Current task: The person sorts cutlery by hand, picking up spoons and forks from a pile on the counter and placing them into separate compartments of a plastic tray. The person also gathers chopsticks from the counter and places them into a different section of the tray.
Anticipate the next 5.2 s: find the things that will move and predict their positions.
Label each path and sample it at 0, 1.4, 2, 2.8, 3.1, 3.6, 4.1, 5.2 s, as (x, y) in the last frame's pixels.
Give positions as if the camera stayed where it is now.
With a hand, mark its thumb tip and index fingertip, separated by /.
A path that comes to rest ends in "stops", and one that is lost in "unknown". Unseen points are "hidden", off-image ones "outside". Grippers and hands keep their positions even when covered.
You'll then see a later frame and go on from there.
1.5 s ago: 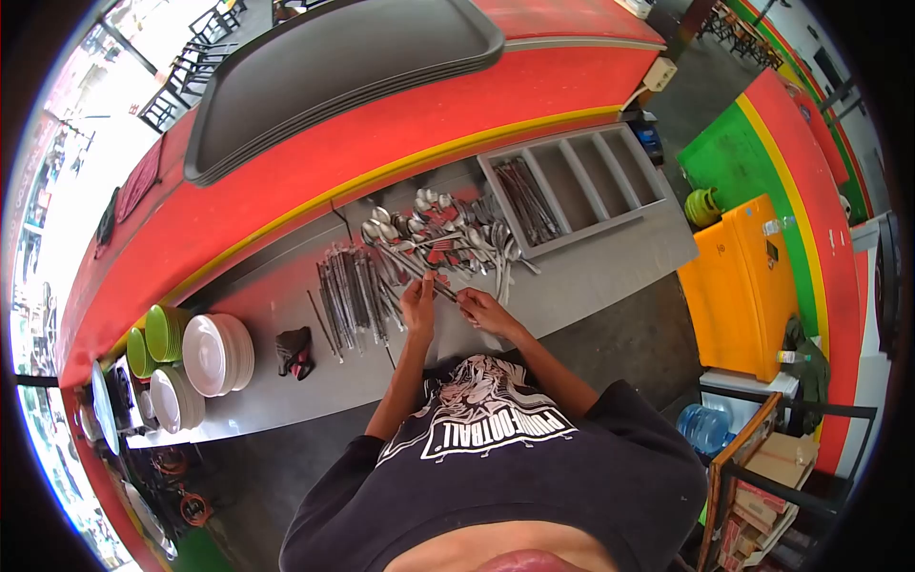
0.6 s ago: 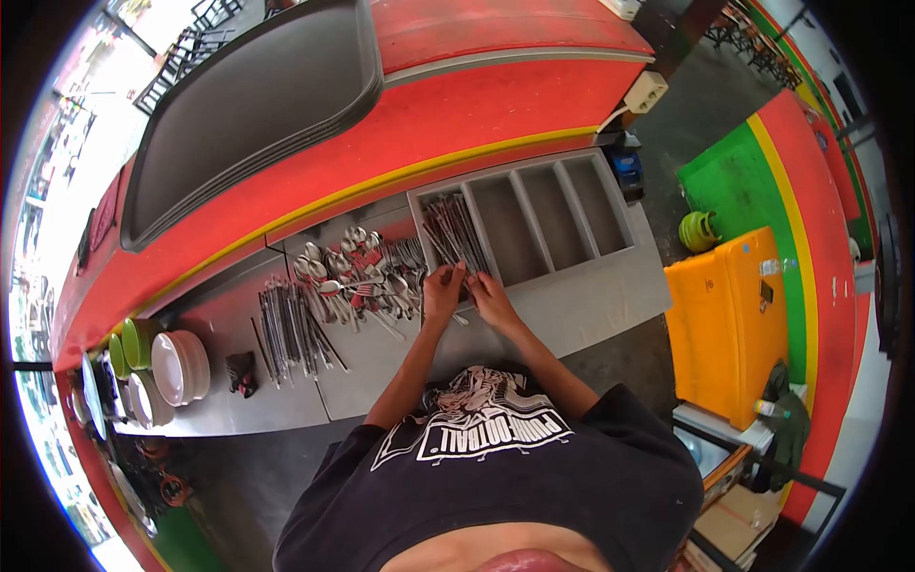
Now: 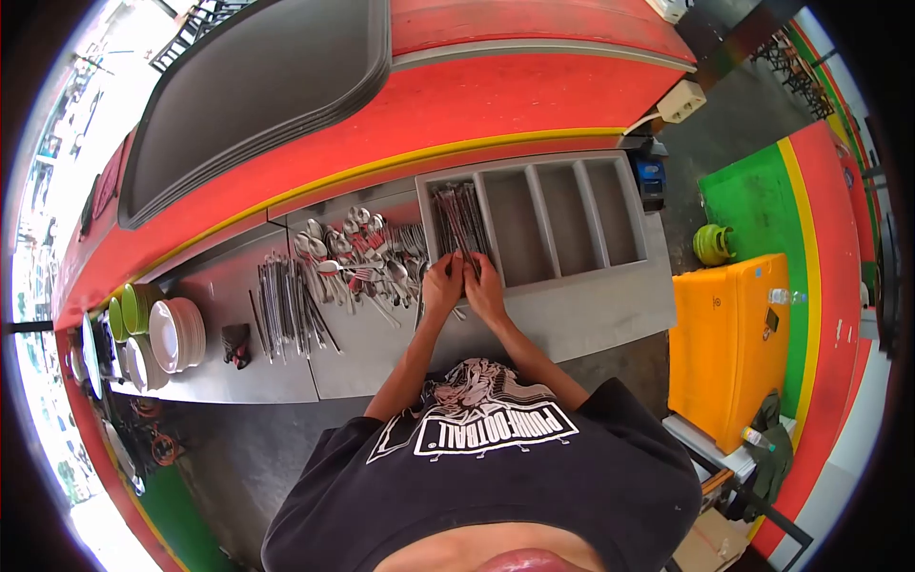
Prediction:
wrapped metal chopsticks: (323, 322) (311, 315) (311, 316) (363, 297) (416, 281) (449, 248) (454, 241) hidden
left hand: (459, 253)/(458, 261) (317, 335)/(310, 328) (304, 335)/(307, 334) (355, 331)/(358, 328) (407, 322)/(408, 314) (459, 295)/(453, 272) (452, 282)/(443, 269) (307, 338)/(297, 333)
right hand: (467, 262)/(469, 254) (323, 335)/(325, 321) (318, 332)/(324, 331) (366, 327)/(369, 324) (418, 315)/(421, 310) (465, 270)/(468, 264) (466, 262)/(469, 251) (346, 325)/(348, 319)

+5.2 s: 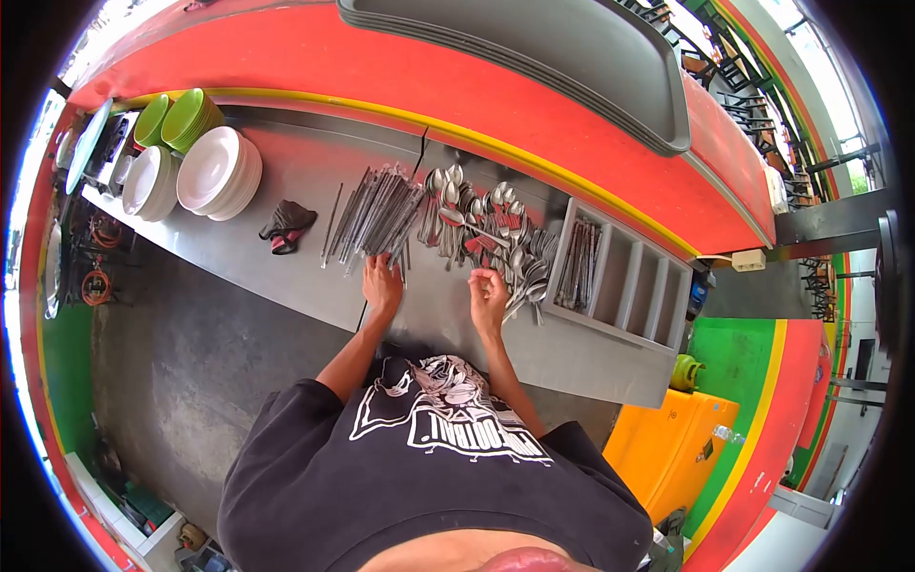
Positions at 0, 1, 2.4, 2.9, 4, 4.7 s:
wrapped metal chopsticks: (399, 246) (401, 253) (463, 255) (590, 278) (600, 279) hidden
left hand: (394, 266)/(386, 255) (400, 278)/(389, 276) (469, 286)/(466, 287) (585, 297)/(577, 296) (490, 281)/(487, 284) (410, 304)/(412, 280)
right hand: (472, 278)/(475, 273) (409, 299)/(407, 294) (471, 301)/(462, 310) (579, 309)/(570, 313) (603, 300)/(613, 298) (415, 277)/(428, 272)

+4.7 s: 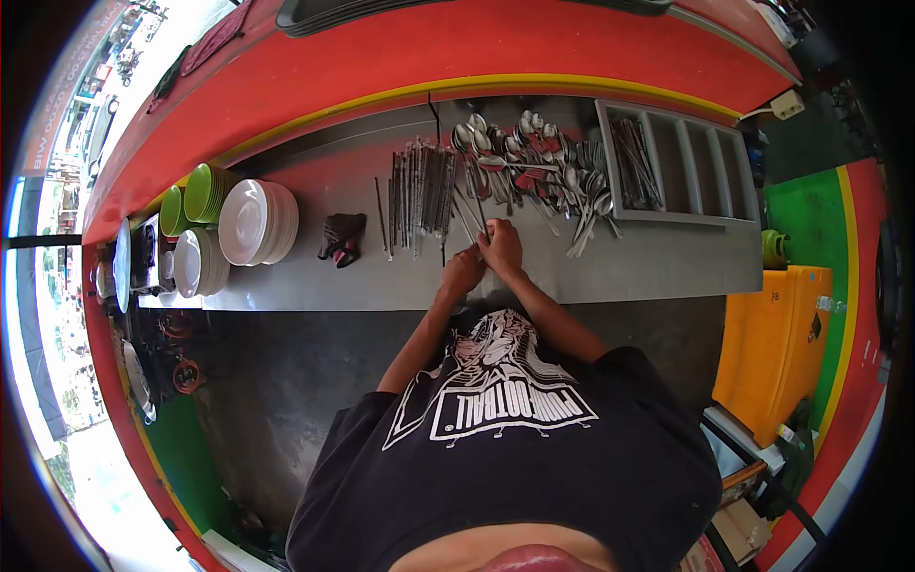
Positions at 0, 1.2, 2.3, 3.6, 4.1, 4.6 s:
wrapped metal chopsticks: (470, 212) (518, 220) (636, 163) hidden hidden hidden
wrapped metal chopsticks: hidden hidden hidden hidden (446, 194) (458, 218)
left hand: (485, 261)/(478, 238) (539, 243)/(539, 242) (646, 181)/(632, 167) (475, 236)/(461, 225) (458, 232)/(450, 220) (459, 249)/(455, 248)
right hand: (480, 233)/(490, 223) (536, 267)/(545, 258) (642, 190)/(637, 196) (538, 230)/(535, 227) (521, 277)/(519, 274) (503, 275)/(501, 273)

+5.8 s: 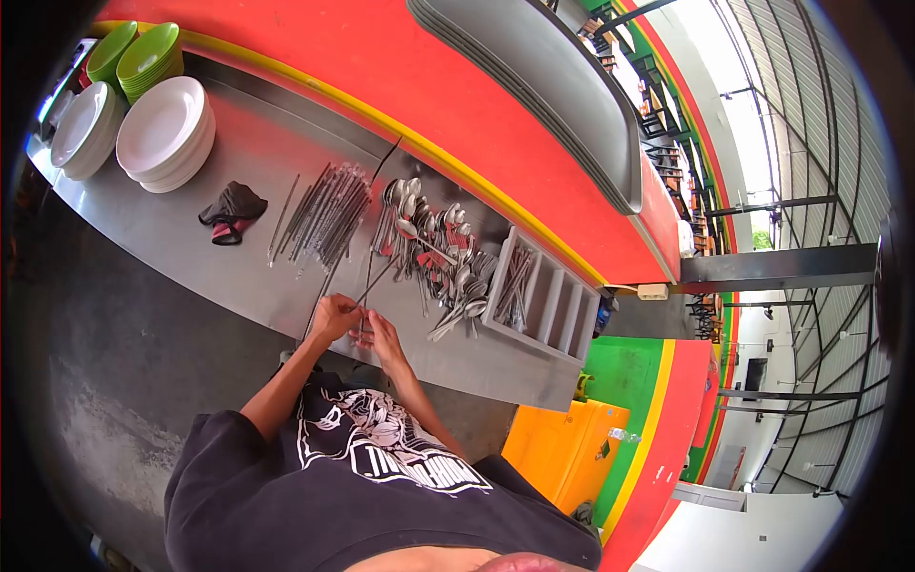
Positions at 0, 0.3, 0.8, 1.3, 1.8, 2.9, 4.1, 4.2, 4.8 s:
wrapped metal chopsticks: (372, 286) (403, 286) (469, 290) (496, 287) (531, 285) hidden hidden hidden hidden
left hand: (361, 310)/(354, 309) (378, 322)/(370, 318) (448, 321)/(447, 317) (506, 319)/(495, 324) (536, 305)/(526, 291) (528, 295)/(519, 289) (523, 299)/(512, 297) stops
right hand: (372, 312)/(359, 314) (378, 304)/(370, 305) (450, 323)/(445, 316) (493, 332)/(490, 321) (529, 325)/(531, 318) (529, 314)/(529, 316) stops

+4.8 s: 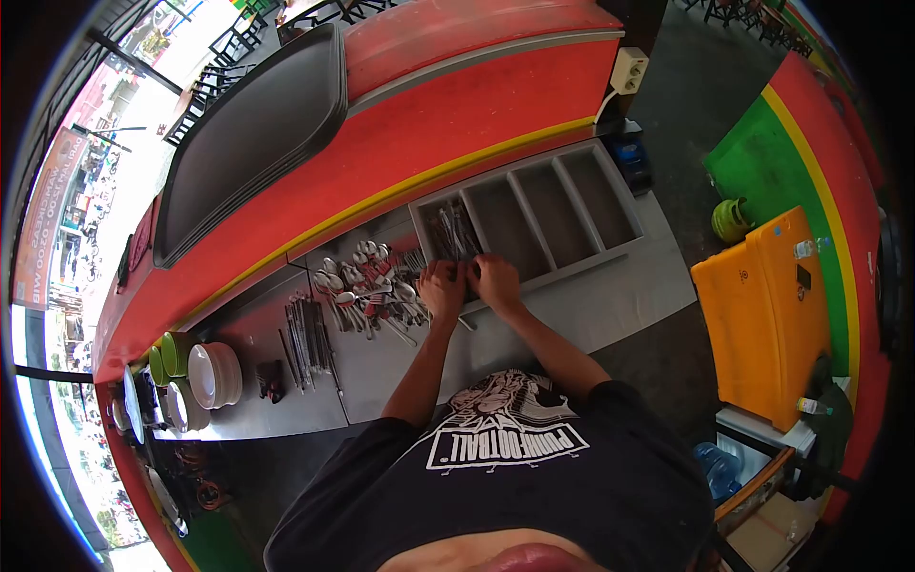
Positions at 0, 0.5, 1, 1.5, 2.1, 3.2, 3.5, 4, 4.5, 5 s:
left hand: (460, 263)/(452, 268) (454, 266)/(443, 257) (450, 263)/(436, 253) (454, 265)/(441, 261) (456, 270)/(445, 266) (448, 279)/(435, 263) (392, 358)/(376, 344) (340, 376)/(320, 365) (335, 365)/(325, 361) (329, 362)/(321, 357)
right hand: (470, 267)/(479, 267) (467, 271)/(471, 265) (469, 269)/(473, 268) (472, 269)/(475, 258) (472, 268)/(477, 256) (478, 270)/(468, 259) (478, 280)/(467, 279) (336, 371)/(332, 361) stops

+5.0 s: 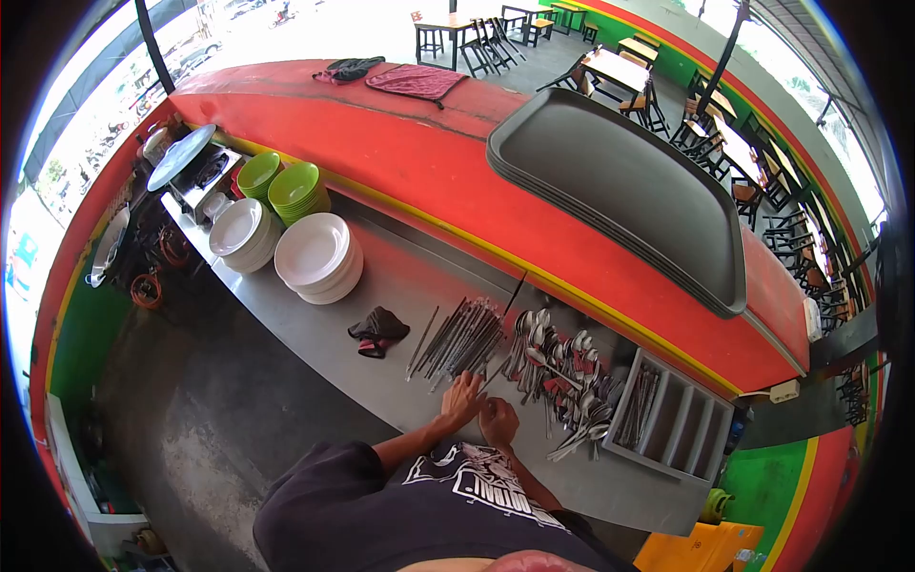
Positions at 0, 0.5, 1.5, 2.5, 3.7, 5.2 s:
wrapped metal chopsticks: (486, 368) (486, 369) (534, 403) (535, 440) (659, 412) hidden
left hand: (486, 393)/(481, 382) (481, 390)/(474, 388) (506, 423)/(500, 436) (512, 461)/(505, 468) (642, 441)/(641, 436) (613, 446)/(613, 435)
right hand: (487, 403)/(490, 401) (488, 404)/(489, 402) (538, 396)/(519, 399) (533, 437)/(514, 443) (656, 432)/(650, 433) (648, 424)/(649, 421)

